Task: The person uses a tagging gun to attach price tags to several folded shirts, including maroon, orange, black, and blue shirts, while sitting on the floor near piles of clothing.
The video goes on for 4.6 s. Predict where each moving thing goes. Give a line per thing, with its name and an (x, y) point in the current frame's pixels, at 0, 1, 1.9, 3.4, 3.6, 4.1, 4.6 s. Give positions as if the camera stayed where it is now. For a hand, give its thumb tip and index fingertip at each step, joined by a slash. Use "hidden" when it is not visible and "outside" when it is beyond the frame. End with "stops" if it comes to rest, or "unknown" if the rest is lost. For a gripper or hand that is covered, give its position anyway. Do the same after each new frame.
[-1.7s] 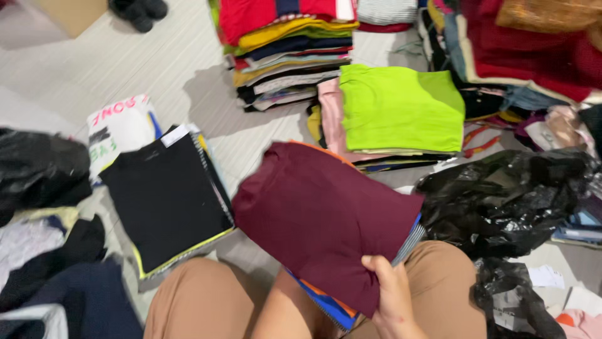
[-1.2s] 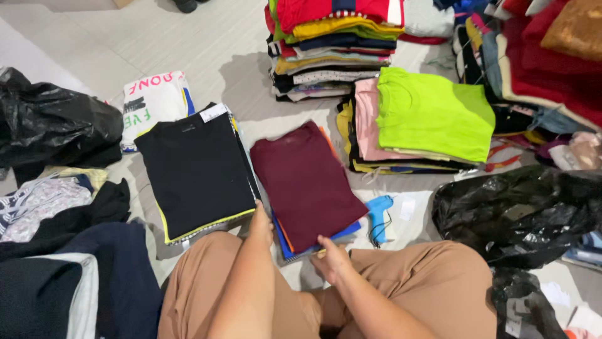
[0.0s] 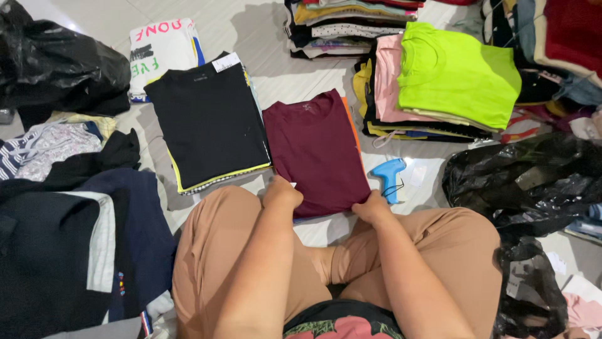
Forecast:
stack of folded shirts with maroon top: (316, 155) (326, 180) (326, 180) (326, 189) (326, 185) (326, 176) (327, 174)
blue tagging gun: (388, 175) (390, 171) (359, 190) (379, 169) (376, 170) (364, 165) (366, 163)
bunch of white price tags: (293, 185) (305, 187) (310, 174) (341, 119) (329, 145) (320, 148) (320, 146)
clear plastic fastener strip: hidden hidden (342, 157) (393, 131) (390, 132) (359, 131) (363, 131)
left hand: (294, 195)/(280, 186) (309, 186)/(320, 168) (323, 175)/(311, 165) (354, 119)/(347, 122) (343, 130)/(338, 136) (342, 144)/(335, 146) (342, 144)/(334, 148)
right hand: (356, 207)/(369, 197) (380, 179)/(408, 176) (346, 195)/(333, 187) (385, 162)/(361, 162) (380, 161)/(357, 163) (357, 155)/(347, 158) (358, 156)/(352, 157)

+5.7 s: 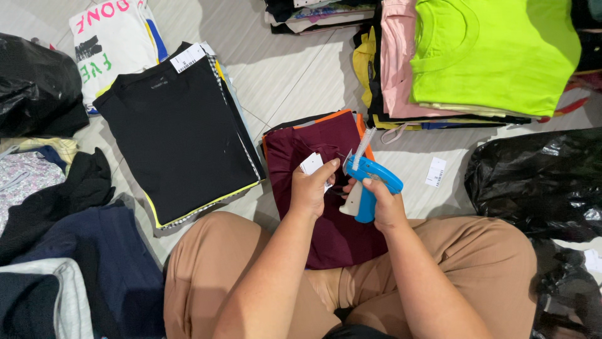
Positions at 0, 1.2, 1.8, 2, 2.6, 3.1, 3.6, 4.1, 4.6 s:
blue tagging gun: (371, 179) (368, 187) (368, 186) (361, 189) (376, 180) (396, 174) (402, 171) (373, 145) (352, 194)
bunch of white price tags: (312, 166) (316, 168) (316, 166) (307, 160) (322, 161) (300, 144) (315, 177) (307, 165) (325, 187)
single white price tag: hidden hidden (330, 187) (335, 179) (354, 153) (363, 144) (359, 146) (353, 149) (347, 151)
clear plastic fastener strip: (363, 147) (351, 158) (347, 159) (334, 168) (367, 147) (396, 135) (399, 130) (348, 132) (313, 175)
left hand: (340, 161)/(332, 165) (337, 168)/(333, 168) (330, 164)/(328, 167) (321, 153)/(320, 154) (348, 164)/(338, 144) (325, 139)/(320, 133) (333, 160)/(329, 161) (326, 153)/(323, 155) (334, 157)/(341, 161)
right hand: (360, 182)/(352, 179) (344, 187)/(345, 189) (347, 189)/(348, 201) (344, 191)/(350, 191) (362, 179)/(351, 184) (389, 172)/(374, 176) (388, 168)/(383, 165) (379, 145)/(380, 136) (352, 182)/(354, 169)

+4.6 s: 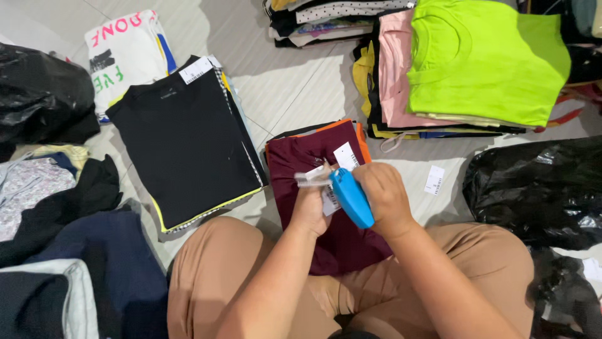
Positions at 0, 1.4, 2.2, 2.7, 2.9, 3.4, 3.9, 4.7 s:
blue tagging gun: (351, 197) (365, 184) (388, 165) (385, 163) (382, 163) (379, 161) (385, 159) (384, 157)
bunch of white price tags: (325, 190) (306, 181) (322, 158) (331, 166) (320, 164) (319, 170) (318, 165) (311, 163)
single white price tag: (346, 156) (328, 169) (364, 149) (363, 146) (363, 143) (363, 138) (363, 132) (363, 137)
clear plastic fastener strip: (313, 179) (345, 160) (391, 135) (388, 135) (377, 134) (381, 132) (385, 132) (392, 128)
left hand: (333, 161)/(340, 166) (316, 171)/(320, 164) (330, 162)/(323, 158) (343, 169)/(335, 166) (344, 168)/(336, 161) (335, 166)/(337, 171) (341, 163)/(332, 160) (330, 161)/(319, 157)
right hand: (351, 186)/(352, 173) (344, 191)/(337, 194) (380, 170)/(363, 168) (374, 167)/(362, 164) (359, 170)/(360, 164) (346, 168)/(358, 159) (352, 163)/(361, 153) (353, 164)/(361, 158)

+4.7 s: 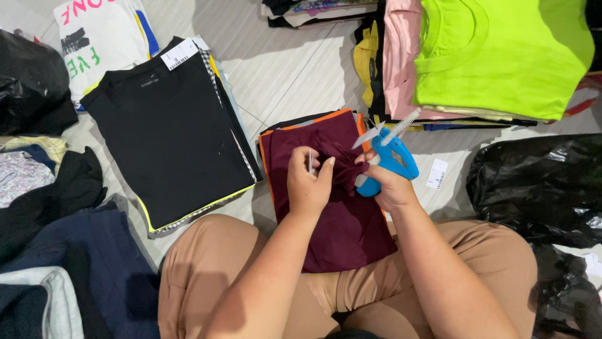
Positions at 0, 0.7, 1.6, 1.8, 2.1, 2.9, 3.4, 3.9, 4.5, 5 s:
blue tagging gun: (391, 158) (386, 161) (388, 169) (375, 172) (377, 172) (388, 165) (394, 161) (397, 160) (379, 170) (370, 172)
bunch of white price tags: (310, 163) (333, 176) (307, 166) (303, 164) (306, 161) (315, 167) (321, 171) (329, 183) (302, 167) (303, 165)
single white price tag: (368, 136) (363, 131) (361, 150) (348, 158) (348, 160) (362, 143) (370, 133) (379, 130) (351, 152) (345, 157)
clear plastic fastener strip: (401, 126) (386, 132) (386, 144) (365, 153) (367, 154) (387, 140) (393, 131) (397, 131) (373, 147) (358, 154)
left hand: (331, 162)/(320, 157) (360, 177)/(351, 172) (328, 151)/(321, 150) (327, 151)/(319, 147) (332, 154)/(325, 149) (334, 161)/(334, 149) (340, 176)/(337, 165) (352, 194)/(341, 191) (329, 159)/(320, 160) (332, 159)/(325, 161)
right hand: (357, 166)/(366, 159) (351, 167)/(361, 159) (369, 182)/(359, 176) (355, 190)/(345, 185) (357, 189)/(348, 184) (352, 173)/(357, 160) (354, 164)/(361, 160) (357, 164)/(363, 160) (361, 181)/(350, 180) (346, 186)/(341, 184)

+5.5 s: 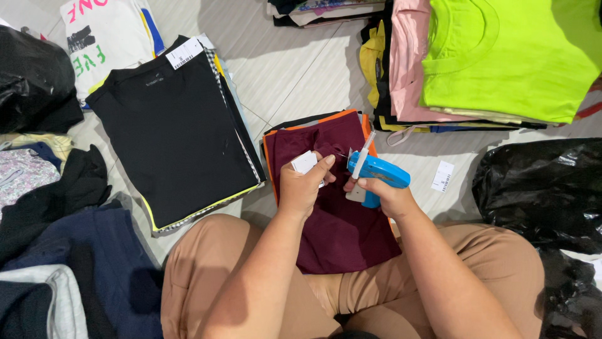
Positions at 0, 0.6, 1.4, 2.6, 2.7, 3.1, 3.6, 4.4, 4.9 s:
blue tagging gun: (376, 173) (373, 175) (373, 181) (375, 165) (374, 170) (378, 173) (368, 176) (364, 176) (364, 180)
bunch of white price tags: (305, 164) (307, 164) (315, 166) (296, 180) (291, 172) (289, 163) (296, 176) (302, 176) (307, 176)
single white price tag: (349, 158) (345, 165) hidden (358, 139) (354, 136) (352, 141) (344, 145) stops
clear plastic fastener strip: (363, 154) (357, 157) (362, 158) (318, 165) (311, 155) (305, 146) (315, 154) (318, 158) (324, 160)
left hand: (335, 158)/(327, 159) (337, 161)/(330, 158) (347, 164)/(340, 164) (326, 162)/(324, 164) (319, 160)/(311, 161) (312, 153)/(310, 156) (334, 161)/(324, 169) (332, 159)/(326, 165) (336, 160)/(330, 164)
right hand: (350, 186)/(345, 183) (347, 188)/(347, 184) (352, 188)/(350, 197) (356, 171)/(359, 168) (352, 174)/(352, 175) (357, 180)/(345, 181) (345, 183)/(348, 178) (346, 182)/(351, 182) (344, 182)/(350, 184)

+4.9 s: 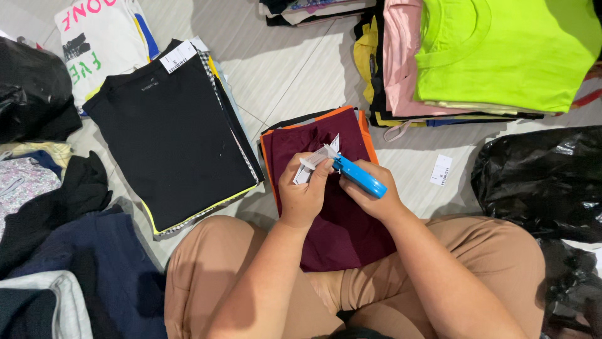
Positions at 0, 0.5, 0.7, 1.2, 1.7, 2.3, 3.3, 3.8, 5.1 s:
blue tagging gun: (359, 176) (362, 176) (360, 176) (358, 178) (367, 169) (382, 162) (357, 179) stops
bunch of white price tags: (302, 174) (311, 174) (314, 176) (316, 175) (323, 189) (331, 204) (302, 174) (303, 185) (293, 179)
single white price tag: (335, 144) (335, 144) (333, 145) (332, 146) (341, 145) (361, 131) (334, 149) stops
clear plastic fastener strip: (318, 158) (323, 161) (322, 167) (323, 165) (327, 170) (373, 109) (320, 162) (320, 171) (318, 166)
left hand: (330, 157)/(324, 161) (336, 160)/(329, 161) (336, 160)/(332, 163) (333, 160)/(333, 163) (342, 170)/(338, 167) (332, 212)/(329, 209) (334, 160)/(322, 158) (332, 164)/(328, 161) (325, 162)/(323, 158)
right hand: (339, 179)/(345, 181) (341, 179)/(346, 182) (339, 182)/(345, 182) (344, 183)/(344, 180) (343, 177)/(347, 178) (355, 165)/(350, 168) (348, 181)/(344, 179) (344, 180)/(343, 176) (347, 176)/(347, 176)

